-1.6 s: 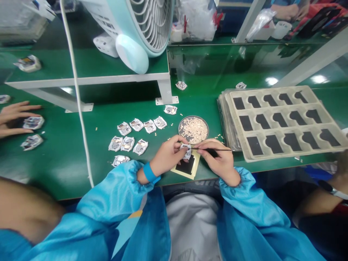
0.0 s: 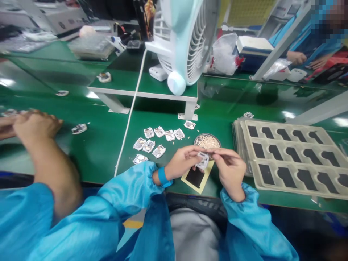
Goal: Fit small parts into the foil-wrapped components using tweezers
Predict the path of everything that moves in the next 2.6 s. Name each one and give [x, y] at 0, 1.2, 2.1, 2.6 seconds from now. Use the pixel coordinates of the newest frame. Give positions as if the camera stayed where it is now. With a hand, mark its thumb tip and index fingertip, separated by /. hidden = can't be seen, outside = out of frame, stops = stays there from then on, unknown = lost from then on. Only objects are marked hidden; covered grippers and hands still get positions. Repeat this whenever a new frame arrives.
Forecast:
black tweezers: [223, 155] [212, 139] [214, 140] [240, 188]
silver-white foil-wrapped component: [202, 161] [188, 140] [189, 143] [186, 140]
left hand: [205, 155]/[206, 150] [188, 137]/[191, 130] [190, 137]/[192, 133] [191, 143]/[188, 130]
right hand: [214, 153]/[215, 152] [203, 140]/[201, 139] [207, 139]/[206, 145] [232, 183]/[225, 193]

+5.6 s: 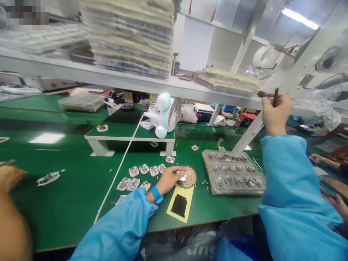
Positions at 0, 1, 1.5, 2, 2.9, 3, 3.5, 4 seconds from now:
black tweezers: [276, 98] [232, 153] [232, 154] [218, 158] [185, 168] [184, 170] [187, 169] [185, 164]
silver-white foil-wrapped component: [182, 175] [181, 173] [159, 151] [144, 175] [169, 167] [168, 168] [176, 174] [177, 170]
small dark circuit part: hidden hidden [228, 157] [213, 160] [178, 167] [176, 170] [180, 172] [180, 169]
left hand: [186, 173]/[186, 171] [187, 172]/[185, 171] [166, 152]/[165, 152] [153, 171]/[154, 169] [175, 165]/[174, 172] [174, 166]/[172, 172] [179, 175]/[179, 178] [179, 171]/[176, 176]
right hand: [264, 100]/[265, 95] [226, 155]/[231, 155] [227, 157]/[232, 160] unknown

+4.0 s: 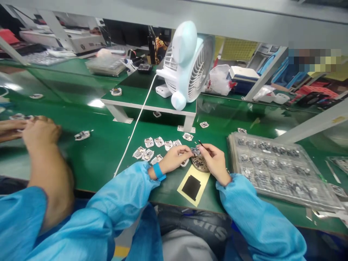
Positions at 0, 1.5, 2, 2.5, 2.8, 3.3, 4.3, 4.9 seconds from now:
black tweezers: [203, 146] [200, 149] [200, 148] [201, 148] [202, 147] [202, 147] [204, 148] [206, 154]
left hand: [195, 153]/[191, 157] [186, 143]/[194, 142] [186, 144]/[194, 142] [193, 151]/[195, 143] [194, 154]/[194, 144] [193, 154]/[195, 144] [196, 152]/[195, 148] [193, 151]/[196, 149]
right hand: [199, 148]/[198, 147] [195, 151]/[195, 154] [196, 150]/[197, 156] [196, 150]/[196, 155] [196, 150]/[198, 155] [197, 149]/[199, 155] [196, 153]/[199, 154] [198, 154]/[199, 149]

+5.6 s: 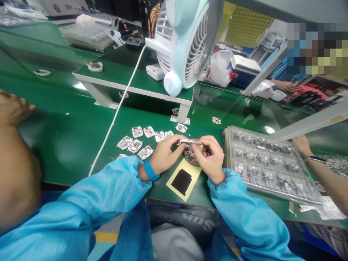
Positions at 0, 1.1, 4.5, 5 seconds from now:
black tweezers: [203, 147] [192, 148] [216, 151] [224, 163]
silver-white foil-wrapped component: [188, 141] [181, 145] hidden hidden
silver-white foil-wrapped component: hidden hidden [178, 187] [185, 172]
left hand: [184, 144]/[188, 141] [181, 147]/[186, 145] [183, 198]/[184, 185] [187, 182]/[194, 171]
right hand: [195, 146]/[196, 145] [187, 149]/[186, 147] [212, 154]/[208, 147] [217, 162]/[211, 170]

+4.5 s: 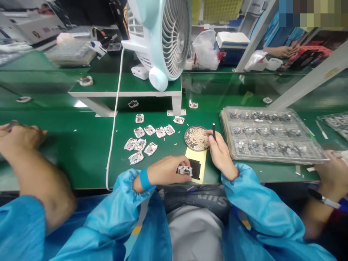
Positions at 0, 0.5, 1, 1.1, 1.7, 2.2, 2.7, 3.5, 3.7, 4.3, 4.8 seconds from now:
black tweezers: [214, 133] [222, 142] [224, 152] [223, 151] [220, 155] [216, 162] [217, 163] [216, 163] [215, 162] [219, 162] [215, 162]
silver-white foil-wrapped component: [185, 171] [188, 157] [187, 157] [188, 158] [191, 161] stops
left hand: [191, 179]/[190, 169] [192, 165]/[196, 155] [193, 155]/[195, 154] [193, 157]/[195, 157] [192, 158]/[197, 156] [191, 158]/[196, 157] [191, 159]/[196, 156] [190, 160]/[196, 156] stops
right hand: [210, 136]/[205, 131] [215, 142]/[212, 151] [211, 155]/[211, 154] [212, 155]/[211, 154] [211, 157]/[210, 156] [203, 163]/[201, 159] [204, 164]/[201, 159] [203, 165]/[202, 161] [203, 165]/[201, 161] [205, 166]/[204, 162] [203, 166]/[201, 164]

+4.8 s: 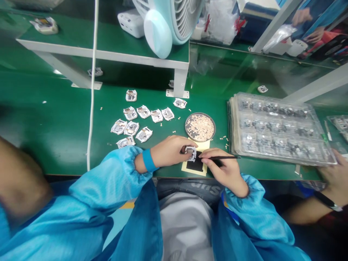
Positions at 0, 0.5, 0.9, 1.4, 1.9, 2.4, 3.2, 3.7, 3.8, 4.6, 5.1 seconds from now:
black tweezers: [219, 157] [220, 161] [222, 158] [317, 117] [300, 86] [209, 106] [207, 109] [207, 109] [208, 108] [205, 112] [210, 113]
silver-white foil-wrapped component: [190, 153] [191, 153] [191, 154] [195, 137] [190, 123] [184, 113] [190, 111] [191, 111] stops
small dark circuit part: hidden hidden hidden hidden [280, 97] [193, 112] stops
left hand: [190, 154]/[198, 149] [190, 154]/[197, 150] [190, 154]/[197, 151] [202, 140]/[203, 134] [199, 122]/[196, 120] [183, 104]/[189, 106] [187, 121]/[194, 102] [191, 119]/[194, 102] [192, 119]/[194, 103] [189, 111]/[194, 105] [193, 116]/[194, 106]
right hand: [205, 160]/[202, 159] [204, 161]/[202, 158] [208, 160]/[207, 159] [301, 115]/[291, 118] [276, 97]/[280, 94] [195, 113]/[199, 112] [195, 114]/[197, 120] [197, 112]/[198, 120] [197, 112]/[199, 122] [193, 116]/[196, 113] [195, 116]/[197, 115]

